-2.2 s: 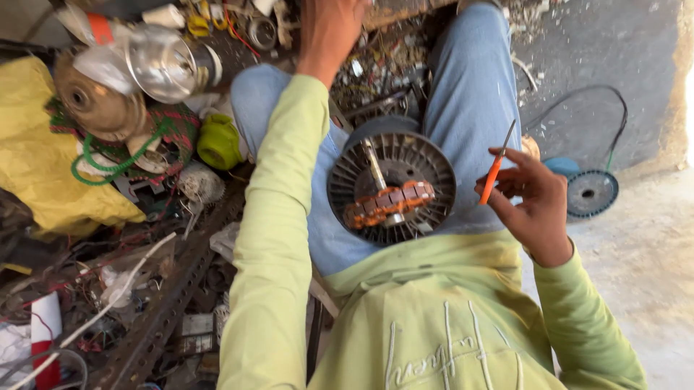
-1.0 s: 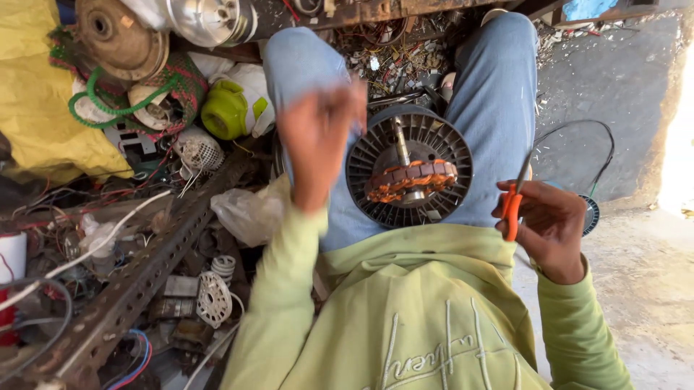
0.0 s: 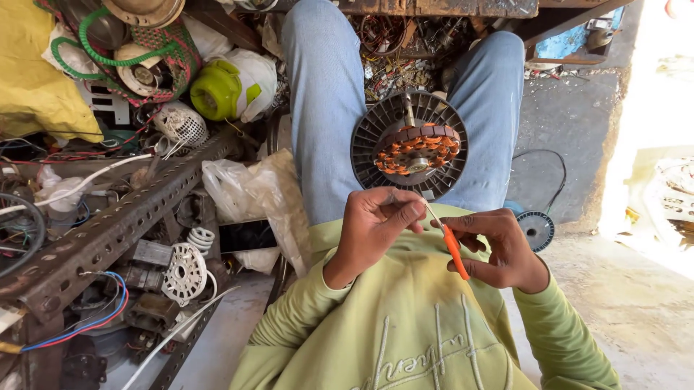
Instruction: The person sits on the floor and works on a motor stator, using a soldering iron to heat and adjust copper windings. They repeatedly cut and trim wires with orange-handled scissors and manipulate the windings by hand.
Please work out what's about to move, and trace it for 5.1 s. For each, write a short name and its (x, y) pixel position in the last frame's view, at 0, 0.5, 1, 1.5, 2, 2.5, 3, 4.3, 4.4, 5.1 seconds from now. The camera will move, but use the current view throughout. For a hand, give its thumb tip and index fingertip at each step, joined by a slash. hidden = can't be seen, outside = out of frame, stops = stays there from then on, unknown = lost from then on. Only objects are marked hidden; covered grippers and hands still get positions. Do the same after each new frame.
orange-handled scissors: (449, 237) (448, 240) (451, 241) (456, 233) (426, 227) (435, 233) (433, 234) (454, 154) stops
small white insulation paper piece: (424, 204) (426, 207) (428, 209) (423, 201) (419, 193) (415, 198) (414, 198) (435, 215) (436, 220) (436, 237)
left hand: (418, 205)/(423, 202) (422, 210)/(425, 210) (423, 210)/(427, 210) (424, 209)/(428, 207) (412, 196)/(415, 196) (417, 200)/(420, 203) (415, 200)/(420, 207) (429, 211)/(426, 207) (433, 220)/(428, 217) (432, 234)/(432, 230)
right hand: (456, 264)/(440, 223) (456, 271)/(441, 225) (459, 272)/(442, 225) (469, 253)/(453, 222) (428, 251)/(427, 209) (443, 257)/(431, 216) (441, 258)/(427, 218) (448, 213)/(442, 212) (447, 218)/(440, 217) (447, 238)/(440, 234)

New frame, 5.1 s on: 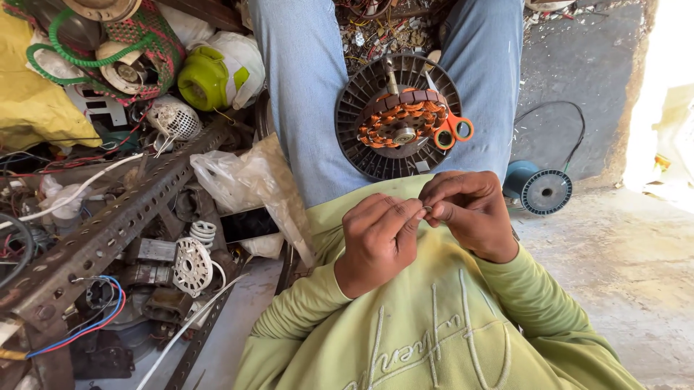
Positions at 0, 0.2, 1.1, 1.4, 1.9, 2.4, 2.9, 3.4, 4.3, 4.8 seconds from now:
copper-wound motor stator with shaft: (402, 119) (402, 119) (402, 119) (402, 119) (402, 119) (402, 119) (402, 119) (402, 126) (402, 135) (402, 134)
small white insulation paper piece: (424, 210) (423, 209) (417, 180) (415, 186) (423, 194) (421, 194) (408, 175) (433, 111) (415, 110) (418, 120)
left hand: (418, 208)/(418, 204) (419, 209)/(416, 205) (418, 187)/(407, 178) (416, 197)/(410, 195) (418, 188)/(413, 191) (416, 189)/(411, 183) (405, 172)/(399, 167) (400, 122)/(399, 107) (398, 136)/(404, 116) (399, 138)/(404, 117)
right hand: (436, 211)/(430, 207) (433, 211)/(429, 209) (431, 183)/(424, 177) (427, 190)/(429, 177) (428, 196)/(427, 193) (425, 195)/(429, 189) (409, 184)/(416, 174) (443, 106)/(447, 107) (427, 117)/(424, 103) (431, 119)/(433, 111)

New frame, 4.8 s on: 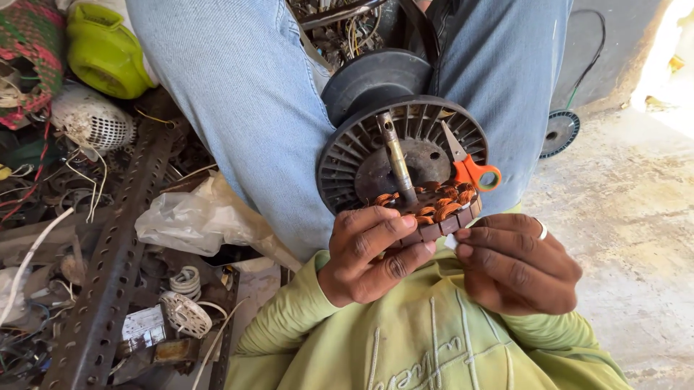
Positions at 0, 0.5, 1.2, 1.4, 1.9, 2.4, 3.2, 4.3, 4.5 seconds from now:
small white insulation paper piece: (451, 242) (453, 244) (455, 244) (457, 244) (459, 243) (485, 241) (460, 245) (460, 251) (462, 250)
left hand: (422, 249)/(432, 247) (423, 250)/(431, 247) (424, 248)/(433, 246) (423, 250)/(432, 249) (425, 253)/(433, 249) (432, 250)/(430, 241) (438, 232)/(470, 221) (449, 246)/(464, 219) (454, 245)/(466, 220)
right hand: (468, 238)/(474, 238) (472, 242)/(473, 239) (471, 238)/(477, 232) (469, 242)/(481, 240) (471, 234)/(479, 228) (492, 228)/(512, 236) (469, 238)/(484, 236) (464, 239)/(477, 239) (460, 244)/(473, 241)

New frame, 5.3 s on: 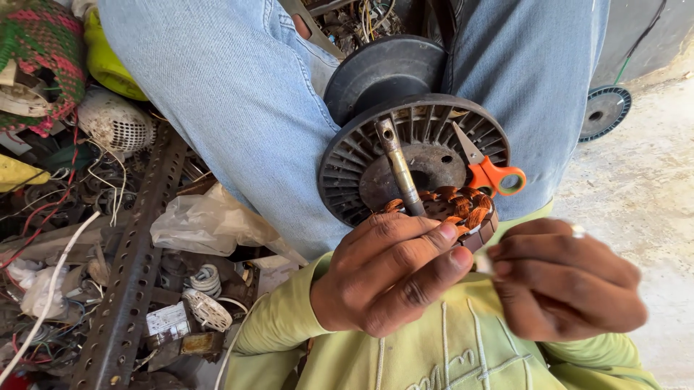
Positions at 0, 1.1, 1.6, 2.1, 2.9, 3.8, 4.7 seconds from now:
copper-wound motor stator with shaft: (432, 227) (450, 285) (438, 264) (423, 279) (407, 279) (409, 272) (424, 261)
blue-handled screwdriver: hidden hidden hidden (664, 278) (618, 283) outside hidden
left hand: (447, 265)/(470, 251) (450, 286)/(416, 271) (454, 282)/(416, 277) (443, 285)/(408, 284) (437, 281)/(403, 282) (436, 276)/(408, 272) (431, 269)/(428, 294)

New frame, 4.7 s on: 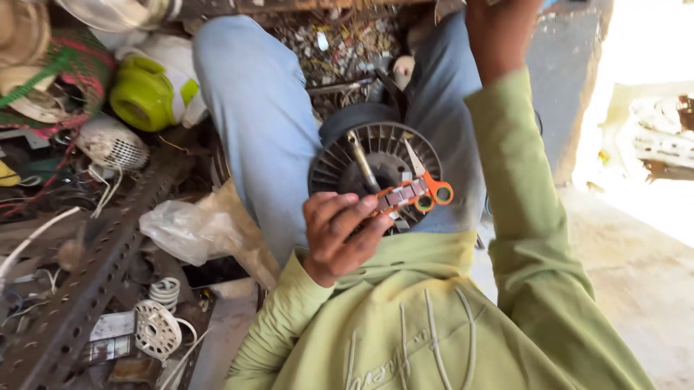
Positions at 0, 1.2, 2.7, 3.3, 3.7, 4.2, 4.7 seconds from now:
copper-wound motor stator with shaft: (385, 202) (392, 205) (383, 211) (377, 209) (374, 210) stops
small white insulation paper piece: hidden hidden (400, 221) (390, 220) (375, 220) stops
left hand: (388, 216)/(387, 217) (353, 226)/(350, 217) (368, 228)/(369, 223) (374, 231)/(376, 222) (382, 233)/(378, 221) stops

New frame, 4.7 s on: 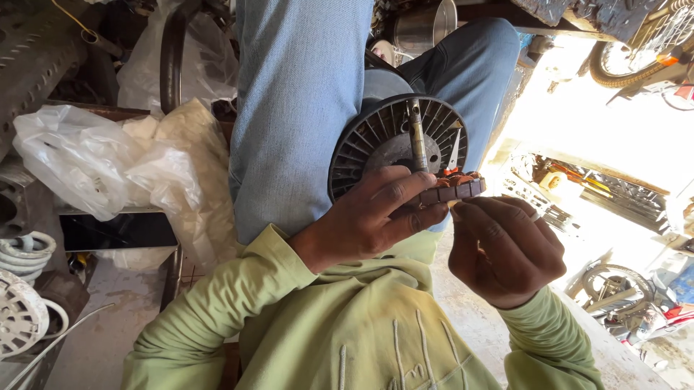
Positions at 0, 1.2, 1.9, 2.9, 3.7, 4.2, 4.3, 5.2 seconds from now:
copper-wound motor stator with shaft: (428, 195) (427, 197) (439, 209) (437, 203) (458, 213) (483, 240) (487, 243) (481, 264)
small white insulation paper piece: (451, 205) hidden (466, 228) hidden hidden hidden hidden hidden
left hand: (429, 223)/(450, 211) (442, 205)/(446, 144) (457, 231)/(455, 156) (457, 208)/(461, 174) (518, 229)/(558, 184) (491, 247)/(512, 224) (491, 248)/(513, 227) (430, 257)/(431, 229)
right hand: (466, 206)/(463, 203) (463, 217)/(456, 203) (472, 230)/(488, 209) (467, 232)/(487, 225) (507, 216)/(514, 197) outside outside outside

